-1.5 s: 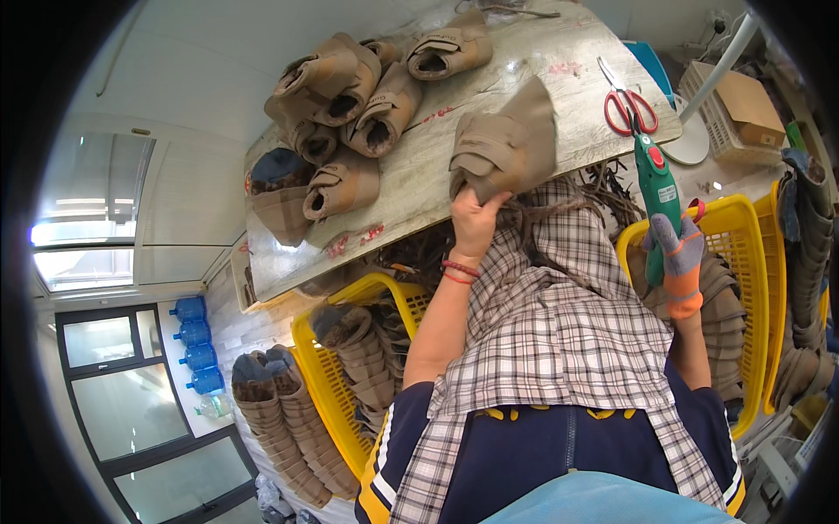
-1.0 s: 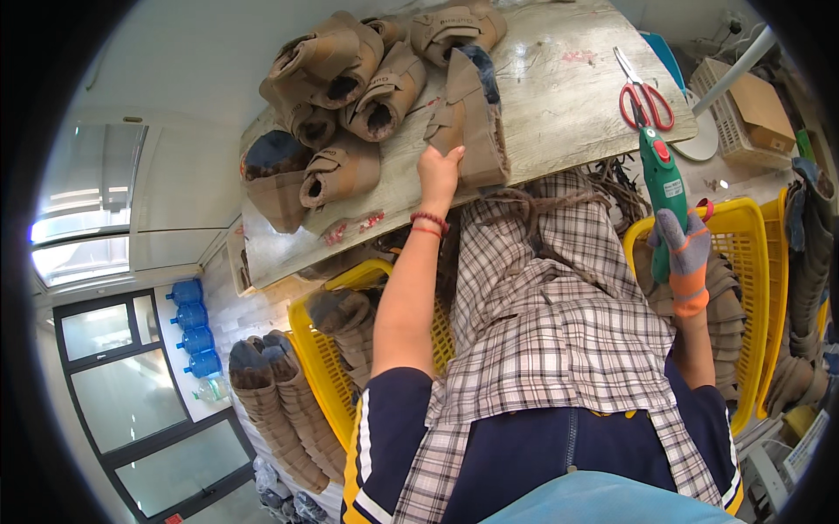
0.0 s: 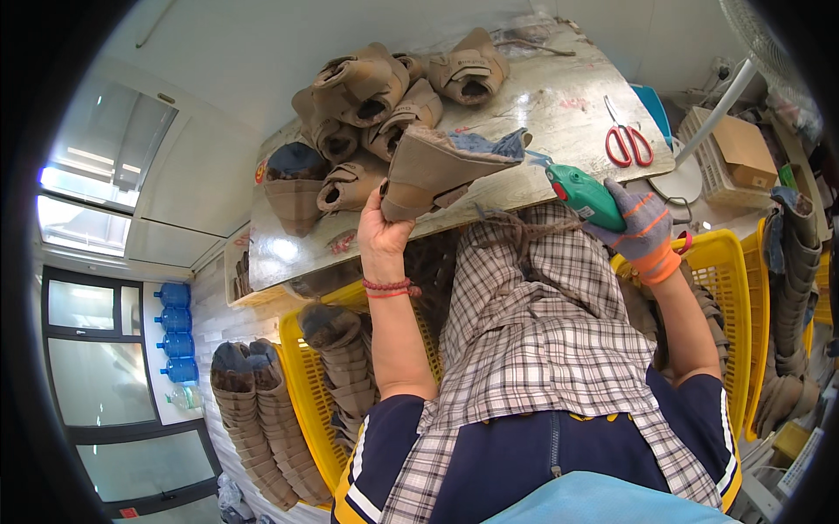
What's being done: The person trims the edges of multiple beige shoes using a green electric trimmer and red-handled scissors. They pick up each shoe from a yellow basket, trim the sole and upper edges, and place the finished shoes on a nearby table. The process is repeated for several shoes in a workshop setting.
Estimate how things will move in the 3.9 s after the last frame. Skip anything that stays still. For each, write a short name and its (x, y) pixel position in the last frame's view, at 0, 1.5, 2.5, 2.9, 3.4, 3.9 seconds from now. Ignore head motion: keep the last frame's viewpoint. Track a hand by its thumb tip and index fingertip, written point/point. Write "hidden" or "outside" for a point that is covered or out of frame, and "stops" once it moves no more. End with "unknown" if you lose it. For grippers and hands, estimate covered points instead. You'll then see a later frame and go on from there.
green electric trimmer: (583, 195) (563, 203) (573, 175) (594, 159) (583, 192) (588, 128)
beige shoe upper: (439, 168) (467, 152) (484, 129) (511, 141) (469, 147) (462, 156)
left hand: (377, 185)/(387, 172) (437, 193)/(440, 163) (496, 208)/(497, 198) (501, 223)/(516, 204) (447, 199)/(442, 174) (454, 210)/(462, 196)
right hand: (592, 224)/(611, 179) (566, 245)/(577, 198) (572, 208)/(580, 190) (599, 186)/(598, 182) (584, 222)/(594, 206) (581, 144)/(602, 129)

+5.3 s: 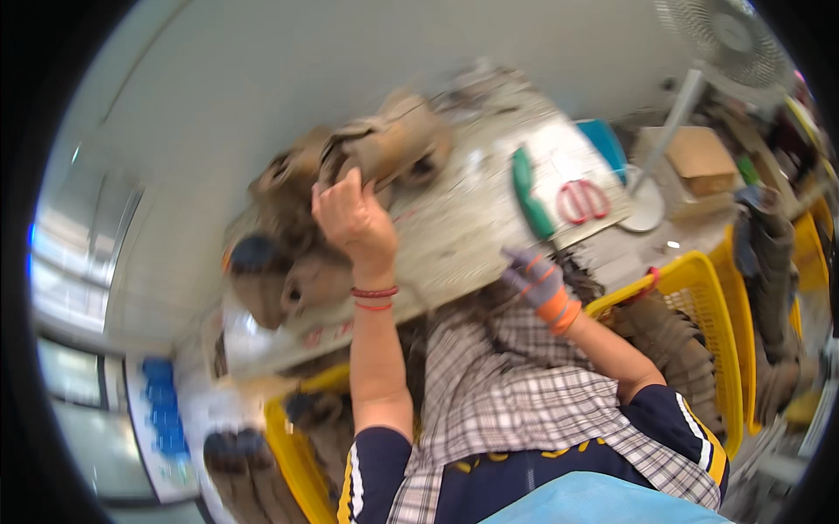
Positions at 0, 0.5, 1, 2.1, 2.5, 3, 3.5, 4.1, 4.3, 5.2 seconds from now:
beige shoe upper: (380, 144) (380, 133) (384, 125) hidden hidden hidden hidden hidden hidden (383, 133)
left hand: (367, 182)/(356, 169) (377, 139)/(360, 122) (428, 157)/(425, 140) (371, 174)/(371, 139) (441, 303)/(425, 275) (469, 312)/(463, 289) (420, 351)/(418, 334) (525, 313)/(544, 296) (476, 308)/(480, 287) (474, 319)/(477, 311)
right hand: (510, 275)/(508, 250) (628, 340)/(626, 324) (617, 244)/(622, 231) (598, 173)/(603, 165) (601, 156)/(604, 156) (598, 157)/(603, 159) (598, 158)/(602, 160) (601, 158)/(605, 166) (599, 156)/(603, 168) (630, 371)/(636, 371)

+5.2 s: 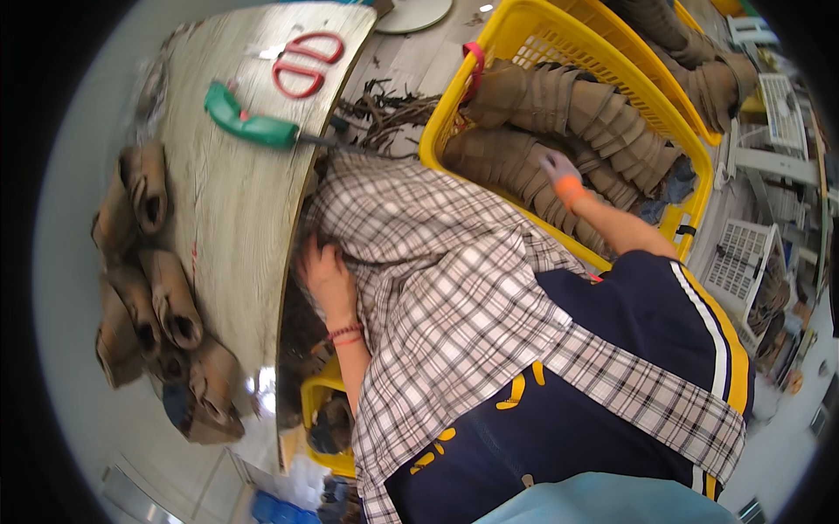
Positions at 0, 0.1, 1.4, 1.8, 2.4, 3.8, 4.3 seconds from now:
green electric trimmer: (246, 122) (246, 122) (246, 122) (246, 122) (246, 122) (297, 88) (292, 95)
beige shoe upper: (496, 94) (496, 94) (501, 114) (432, 115) (234, 275) (218, 279) (220, 268)
beige shoe upper: hidden hidden hidden (501, 27) (181, 216) (186, 244) (197, 218)
left hand: (336, 249)/(332, 240) (319, 255)/(318, 249) (321, 267)/(320, 256) (404, 208)/(396, 183) (262, 313)/(244, 299) (212, 321)/(208, 298) (190, 327)/(184, 303)
right hand: (543, 158)/(549, 152) (571, 190)/(576, 193) (527, 112)/(512, 106) (461, 195)/(448, 147) (241, 302)/(237, 279) (304, 102)/(302, 82) (312, 156)/(307, 101)

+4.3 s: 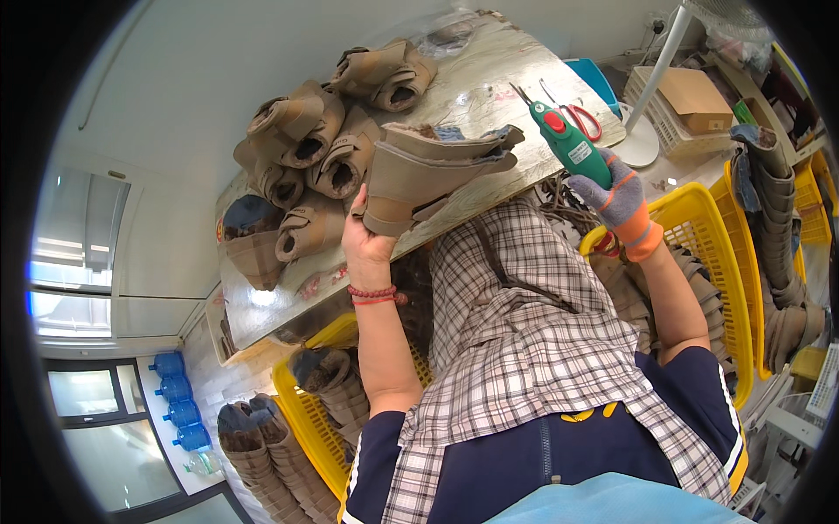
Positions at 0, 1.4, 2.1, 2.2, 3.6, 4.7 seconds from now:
green electric trimmer: (570, 144) (522, 200) (520, 172) (522, 170) (593, 173) (582, 143)
beige shoe upper: (417, 183) (404, 185) (425, 161) (427, 161) (455, 79) (364, 81)
beige shoe upper: (446, 141) (399, 126) (429, 100) (435, 99) hidden (477, 100)
left hand: (359, 188)/(377, 172) (397, 217)/(384, 190) (452, 225)/(450, 217) (453, 226)/(451, 217) (441, 102)/(431, 100) (302, 87)/(317, 69)
right hand: (569, 183)/(581, 155) (521, 238)/(535, 194) (517, 208)/(532, 182) (518, 205)/(533, 180) (582, 195)/(592, 190) (576, 170)/(576, 158)

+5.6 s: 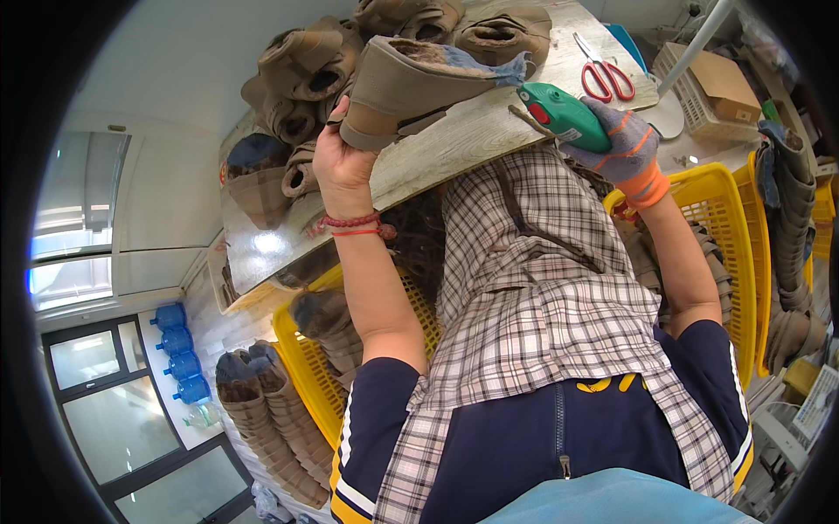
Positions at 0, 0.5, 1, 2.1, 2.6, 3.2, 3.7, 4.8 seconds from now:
green electric trimmer: (565, 118) (552, 124) (539, 108) (583, 88) (607, 81) (556, 42) (564, 60) (564, 60)
beige shoe upper: (413, 85) (429, 83) (424, 59) (431, 113) (370, 116) (354, 102) (349, 127) (504, 16)
left hand: (339, 102)/(356, 81) (357, 93)/(385, 72) (397, 100)/(392, 68) (406, 177)/(403, 154) (333, 160)/(326, 137) (297, 164)/(314, 165) (300, 186)/(312, 188) (498, 37)/(480, 20)
right hand: (567, 146)/(585, 103) (552, 158)/(569, 109) (536, 151)/(550, 109) (577, 107)/(584, 107) (591, 74)/(597, 76) (540, 75)/(551, 53) (454, 194)/(451, 148) (645, 228)/(646, 210)

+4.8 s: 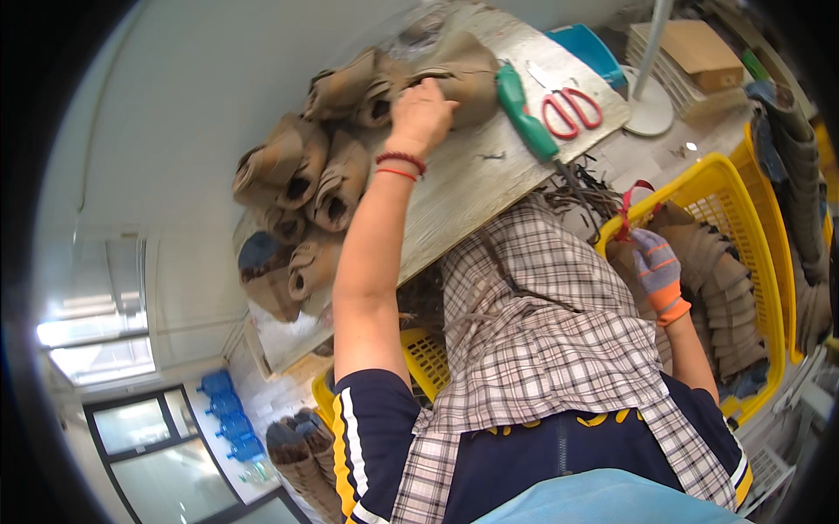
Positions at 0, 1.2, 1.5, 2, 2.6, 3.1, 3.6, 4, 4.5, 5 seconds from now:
green electric trimmer: (522, 114) (522, 114) (522, 114) (522, 114) (528, 84) (543, 111) (576, 202) (576, 224) (550, 221) (521, 196)
beige shoe upper: (452, 79) (442, 51) stops
nested stack of beige shoe uppers: hidden (669, 254) (640, 264) (534, 216) (344, 211) (291, 287) (408, 238) (426, 231) (407, 194) (401, 187)
nested stack of beige shoe uppers: hidden (703, 267) (686, 275) (609, 137) (392, 169) (392, 169) (392, 169) (392, 169) hidden hidden
left hand: (452, 104)/(431, 91) (510, 229)/(516, 217) (610, 283)/(609, 273) (519, 286)/(507, 245) (369, 254)/(359, 242) (249, 342)/(248, 317) (337, 274)/(348, 252) (353, 258)/(370, 236) (359, 268)/(363, 231) (429, 266)/(411, 240)
right hand: (639, 252)/(636, 234) (684, 267)/(685, 268) (679, 274)/(680, 263) (593, 251)/(598, 171) (530, 108)/(541, 84) (541, 134)/(547, 128) (592, 237)/(591, 180) (594, 257)/(590, 198) (564, 270)/(557, 210) (529, 255)/(532, 198)

